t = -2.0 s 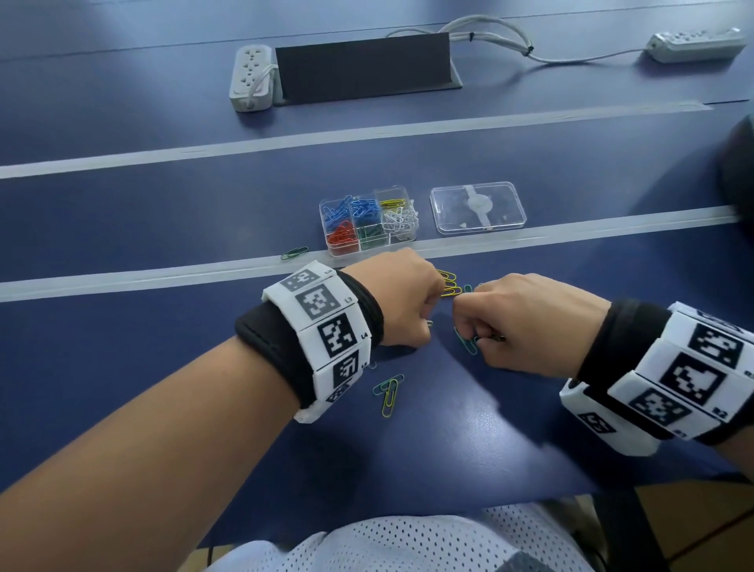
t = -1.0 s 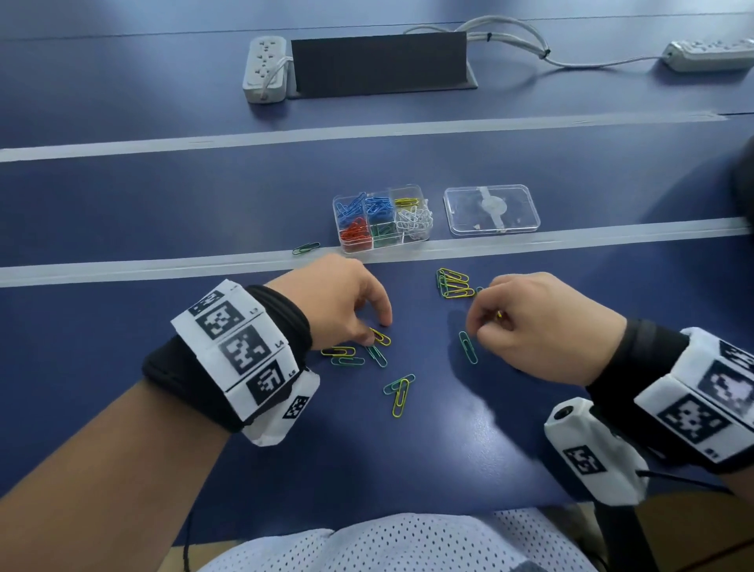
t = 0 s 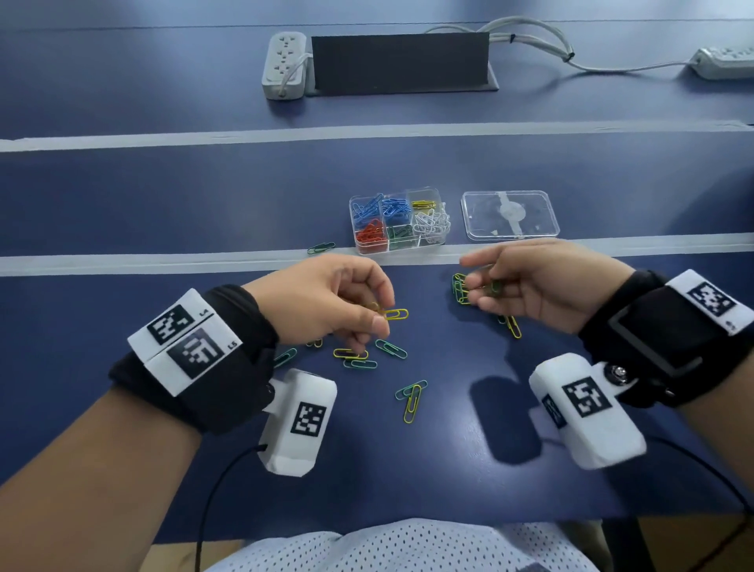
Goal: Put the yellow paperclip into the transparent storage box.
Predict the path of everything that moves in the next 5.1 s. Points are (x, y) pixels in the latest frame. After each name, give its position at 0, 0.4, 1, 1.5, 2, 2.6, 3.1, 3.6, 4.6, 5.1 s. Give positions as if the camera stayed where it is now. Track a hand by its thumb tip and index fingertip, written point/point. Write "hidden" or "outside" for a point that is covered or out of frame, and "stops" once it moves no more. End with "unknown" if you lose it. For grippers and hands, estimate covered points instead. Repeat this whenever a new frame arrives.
yellow paperclip: (394, 314) (346, 328) (347, 328) (350, 325) (332, 288) hidden hidden hidden hidden hidden
green paperclip: hidden hidden (443, 288) (441, 334) (431, 324) hidden hidden hidden hidden hidden
left hand: (381, 327)/(391, 309) (365, 297)/(352, 298) (355, 324)/(364, 314) (348, 326)/(348, 327) (335, 280)/(350, 267) (413, 178)/(450, 176) (406, 166)/(437, 154) (359, 193)/(377, 182) (316, 247)/(324, 254) (295, 267)/(296, 272)
right hand: (486, 270)/(461, 263) (452, 276)/(464, 284) (444, 285)/(460, 298) (443, 299)/(452, 291) (435, 327)/(438, 325) (430, 291)/(402, 300) (422, 202)/(397, 204) (394, 200)/(382, 198) (350, 289)/(364, 284) (351, 292)/(360, 311)

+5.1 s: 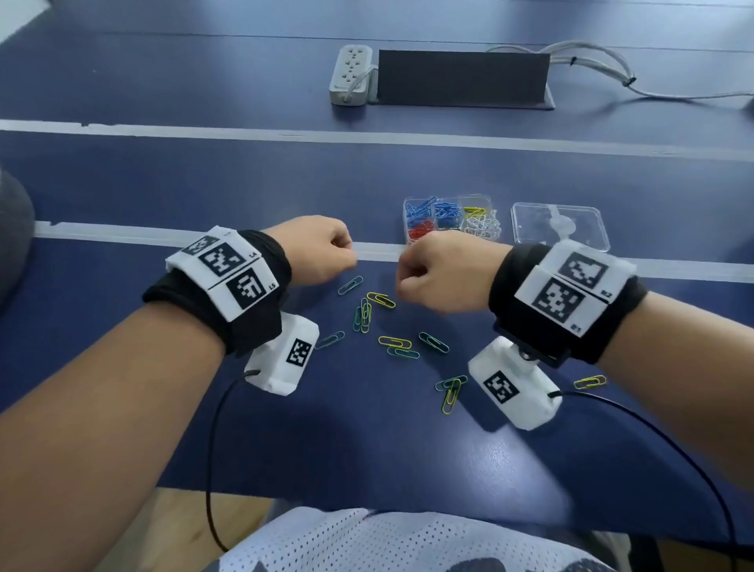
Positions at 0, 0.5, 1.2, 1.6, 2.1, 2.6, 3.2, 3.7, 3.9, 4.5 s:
left hand: (349, 256)/(349, 260) (355, 282)/(364, 280) (343, 346)/(332, 331) (342, 339)/(351, 341) (375, 284)/(396, 296) (425, 191)/(451, 192) (445, 203)/(465, 202) (437, 206)/(468, 213) (437, 214)/(477, 215) (437, 244)/(446, 247)
right hand: (403, 283)/(410, 301) (430, 327)/(415, 321) (394, 349)/(403, 334) (403, 336)/(391, 328) (464, 275)/(429, 283) (458, 208)/(448, 211) (469, 191)/(466, 207) (516, 215)/(485, 224) (508, 218)/(469, 219) (566, 290)/(553, 297)

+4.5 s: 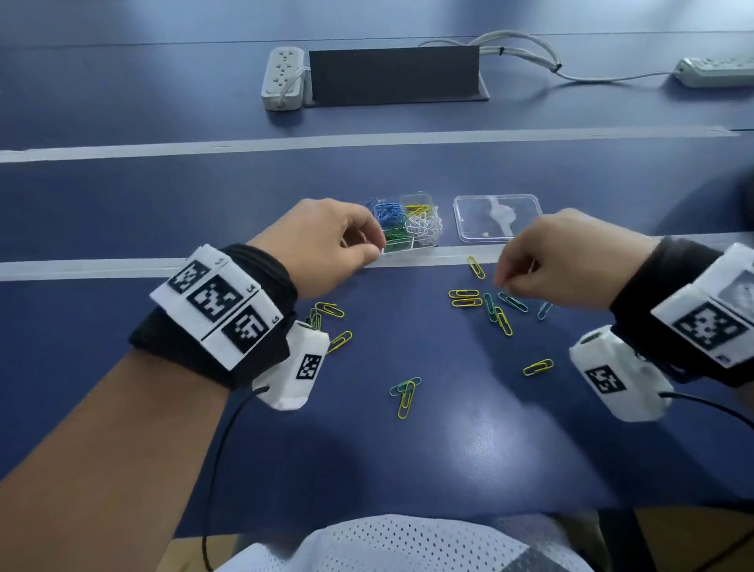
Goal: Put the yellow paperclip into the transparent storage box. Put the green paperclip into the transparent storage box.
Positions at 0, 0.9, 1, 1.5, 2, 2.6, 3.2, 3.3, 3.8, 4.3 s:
green paperclip: hidden (312, 307) (314, 311) (303, 314) (293, 318) (295, 318) (289, 365) (307, 380) (327, 394) (348, 291)
left hand: (377, 249)/(386, 250) (322, 315)/(307, 316) (318, 311)/(309, 313) (288, 294)/(296, 294) (295, 320)/(291, 309) (299, 322)/(298, 320) (286, 321)/(309, 320) (298, 314)/(318, 318) (337, 390)/(332, 378) (359, 298)/(368, 303)
right hand: (508, 281)/(497, 289) (543, 305)/(528, 296) (538, 309)/(520, 298) (537, 319)/(518, 317) (498, 294)/(476, 313) (482, 308)/(508, 312) (458, 315)/(455, 314) (443, 326)/(420, 328) (407, 377)/(408, 374) (420, 375)/(428, 373)

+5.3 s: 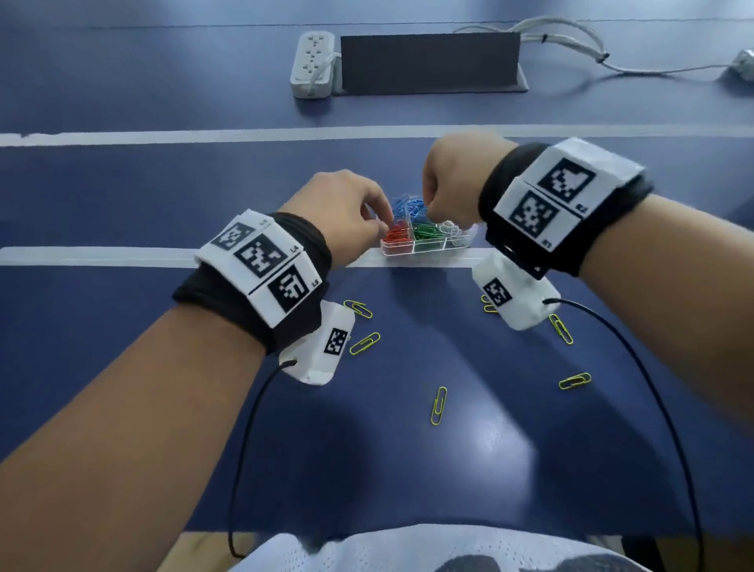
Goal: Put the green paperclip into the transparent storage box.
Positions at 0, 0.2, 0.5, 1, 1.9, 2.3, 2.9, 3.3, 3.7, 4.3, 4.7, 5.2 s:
yellow paperclip: (438, 406) (438, 406) (438, 406) (438, 406) (438, 406) (438, 406) (438, 406) (438, 406) (438, 406) (438, 406) (427, 381) (391, 389)
yellow paperclip: (365, 343) (365, 343) (365, 343) (365, 343) (365, 343) (365, 343) (365, 343) (365, 343) (384, 346) (419, 350) hidden hidden
yellow paperclip: (561, 329) (561, 329) (561, 329) (561, 329) (561, 329) (561, 329) (561, 329) (561, 329) (576, 316) hidden hidden hidden
yellow paperclip: (575, 381) (575, 381) (575, 381) (575, 381) (575, 381) (575, 381) (575, 381) (575, 381) (575, 381) (570, 389) (553, 361) (464, 196)
left hand: (385, 225)/(393, 225) (375, 302)/(365, 290) (359, 331)/(360, 301) (347, 326)/(357, 314) (349, 300)/(360, 314) (358, 367)/(341, 349) (350, 320)/(369, 337) (404, 331)/(360, 321) (381, 329)/(367, 336) (463, 352)/(438, 352) (441, 372)/(437, 361) (416, 344)/(413, 335)
right hand: (433, 197)/(431, 202) (422, 206)/(424, 208) (433, 191)/(427, 198) (453, 207)/(424, 225) (527, 248)/(519, 261) (503, 279)/(488, 289) (514, 287)/(493, 292) (537, 318)/(568, 320) (552, 328)/(564, 335) (561, 398)/(546, 386) (564, 357)/(541, 363) (470, 180)/(455, 192)

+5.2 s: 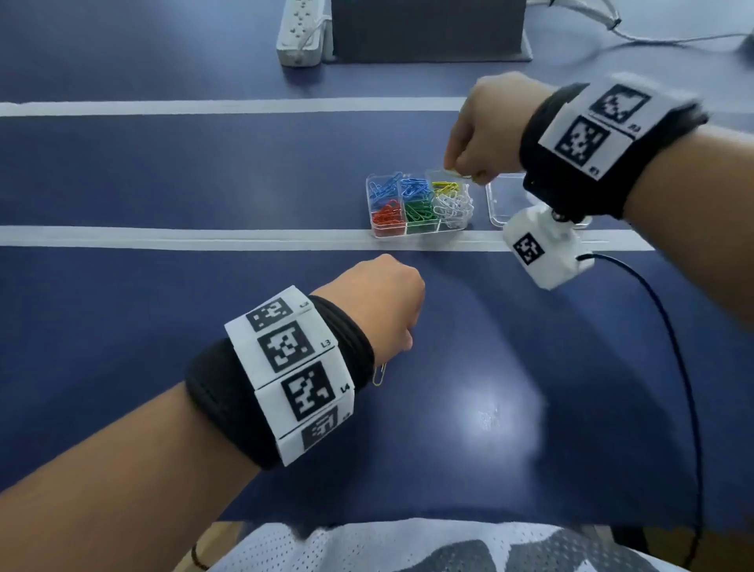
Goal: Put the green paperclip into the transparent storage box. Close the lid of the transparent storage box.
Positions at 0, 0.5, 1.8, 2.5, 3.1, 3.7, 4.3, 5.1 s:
transparent box lid: (514, 200) (514, 200) (514, 200) (514, 200) (514, 200) (543, 193) (420, 194) (412, 198)
yellow paperclip: (379, 373) (379, 373) (379, 318) hidden hidden hidden hidden hidden
left hand: (407, 331)/(404, 322) (388, 329)/(410, 317) (375, 329)/(381, 331) (449, 167)/(465, 172) (472, 142)/(486, 133) (383, 249)/(372, 176) (384, 244)/(375, 184) (389, 240)/(381, 172)
right hand: (467, 157)/(450, 170) (438, 164)/(425, 160) (497, 318)/(483, 292) (482, 335)/(470, 286) (499, 301)/(484, 283) (555, 224)/(532, 157) (436, 225)/(410, 170) (417, 230)/(391, 174)

